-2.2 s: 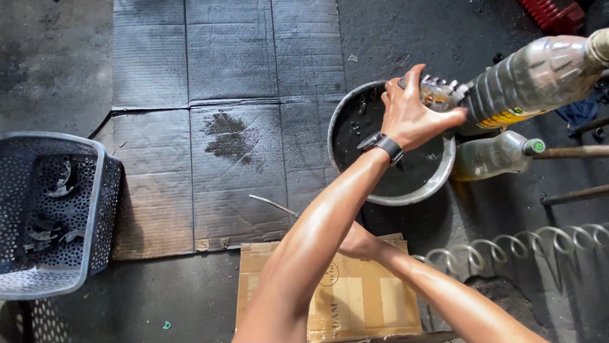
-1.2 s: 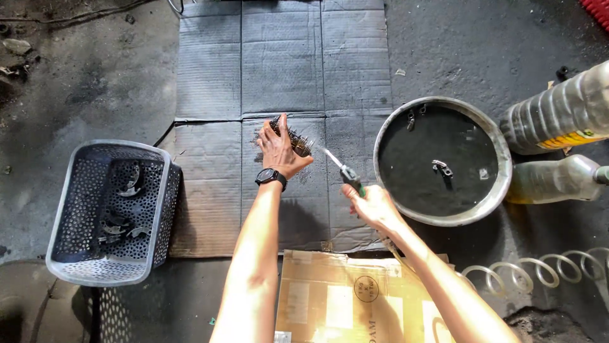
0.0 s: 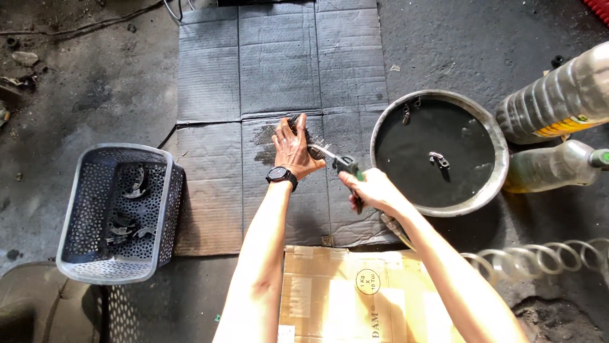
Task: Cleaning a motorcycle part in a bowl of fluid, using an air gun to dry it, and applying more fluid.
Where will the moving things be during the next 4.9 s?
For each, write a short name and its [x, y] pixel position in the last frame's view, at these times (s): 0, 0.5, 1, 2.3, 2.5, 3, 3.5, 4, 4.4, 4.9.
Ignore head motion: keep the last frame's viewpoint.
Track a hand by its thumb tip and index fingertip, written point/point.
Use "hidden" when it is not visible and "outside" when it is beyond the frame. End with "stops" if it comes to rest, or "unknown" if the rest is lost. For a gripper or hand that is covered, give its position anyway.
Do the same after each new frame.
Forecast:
stack of silver metal rocker arms: [306, 141] [316, 142] [327, 140] [306, 130] [304, 129] [302, 130] [301, 132] [300, 134] [308, 129] [298, 131]
green air blow gun: [348, 170] [357, 152] [352, 158] [378, 162] [373, 168] [365, 174] [360, 172] [347, 169] [332, 168] [349, 168]
left hand: [321, 162]/[300, 112] [329, 165]/[307, 112] [337, 167]/[317, 108] [323, 151]/[291, 105] [319, 137]/[283, 109] [316, 133]/[283, 114] [310, 123]/[284, 117] [304, 118]/[291, 124] [311, 115]/[308, 125] [305, 110]/[304, 122]
right hand: [341, 176]/[353, 196] [346, 162]/[355, 181] [342, 161]/[348, 181] [369, 177]/[382, 200] [362, 180]/[375, 200] [357, 188]/[374, 198] [354, 185]/[370, 191] [344, 180]/[362, 185] [331, 180]/[348, 181] [343, 178]/[355, 180]

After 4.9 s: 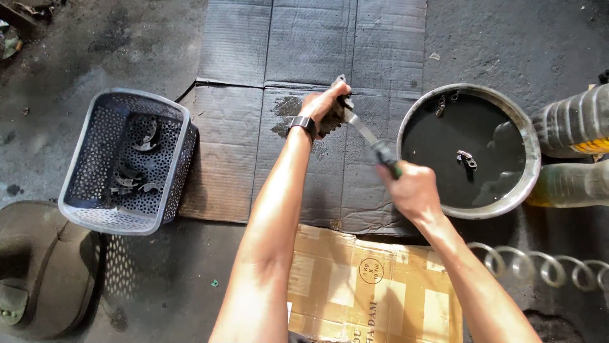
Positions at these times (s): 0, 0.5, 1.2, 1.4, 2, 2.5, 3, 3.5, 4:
stack of silver metal rocker arms: [335, 111] [327, 114] [324, 112] [325, 114] [330, 131] [330, 127] [329, 123] [323, 120] [326, 113]
green air blow gun: [385, 159] [396, 158] [374, 178] [396, 166] [393, 164] [387, 154] [378, 159] [381, 171] [387, 170]
left hand: [348, 89]/[343, 102] [337, 85]/[336, 100] [327, 81]/[329, 97] [335, 101]/[321, 95] [341, 123]/[335, 115] [334, 115]/[335, 115] [326, 107]/[337, 107] [320, 101]/[322, 111] [314, 93]/[332, 100]
right hand: [378, 168]/[389, 173] [384, 166]/[391, 170] [369, 188]/[385, 195] [383, 173]/[393, 175] [383, 175]/[395, 179] [375, 161]/[389, 175] [370, 169]/[384, 180] [369, 180]/[386, 191] [374, 178]/[386, 186]

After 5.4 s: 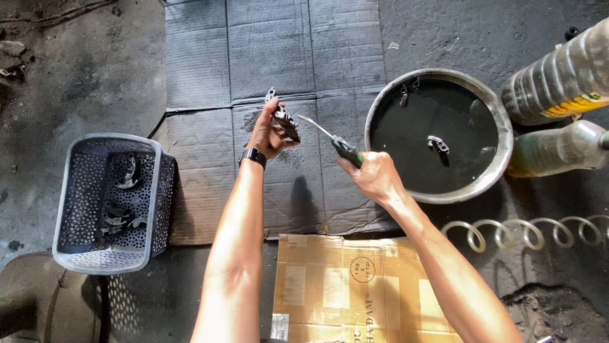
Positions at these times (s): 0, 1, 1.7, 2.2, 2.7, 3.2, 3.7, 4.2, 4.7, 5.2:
stack of silver metal rocker arms: [284, 122] [80, 177] [115, 208] stops
green air blow gun: [347, 152] [324, 203] [339, 226] [376, 230] stops
bunch of dark metal rocker arms: [438, 144] [438, 144] [438, 144] [438, 144] [438, 144] [438, 144] [438, 144] [443, 142] [405, 135] [419, 137]
left hand: [273, 100]/[285, 105] [71, 172]/[25, 164] [326, 173]/[323, 135] [365, 160]/[362, 145] [417, 168]/[413, 161] [414, 163]/[412, 157] [424, 162]/[422, 158] [430, 144]/[433, 147] [412, 142]/[406, 136] [427, 150]/[426, 146]
right hand: [338, 161]/[349, 166] [328, 217]/[342, 210] [339, 238]/[332, 227] [445, 157]/[457, 148] [444, 156]/[446, 146] [447, 153]/[453, 144] [461, 151]/[463, 142] [445, 150]/[447, 149] [443, 143]/[447, 134] [417, 100]/[421, 98]

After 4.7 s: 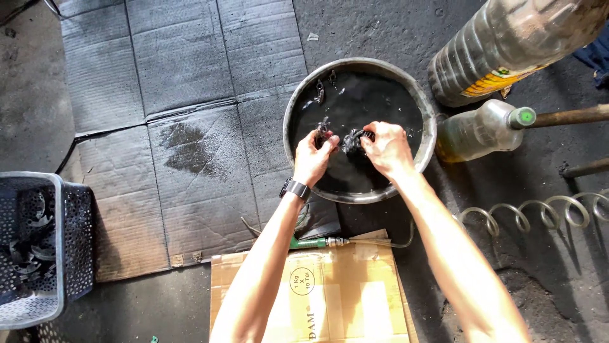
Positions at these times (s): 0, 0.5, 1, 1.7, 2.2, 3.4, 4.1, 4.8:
bunch of dark metal rocker arms: [324, 134] [336, 138] [333, 141] [326, 145] [324, 140] hidden [324, 149] [333, 143]
left hand: [336, 139]/[331, 132] [349, 147]/[350, 142] [345, 147]/[345, 143] [331, 142]/[335, 135] [330, 140]/[335, 132] [351, 145]/[361, 140] [331, 152]/[338, 142] [331, 146]/[333, 137]
right hand: [363, 138]/[367, 128] [335, 96]/[341, 92] [337, 90]/[340, 83] [337, 114]/[341, 106] [320, 82]/[330, 77] [302, 135]/[299, 131] [321, 93]/[333, 90] [348, 128]/[353, 126]

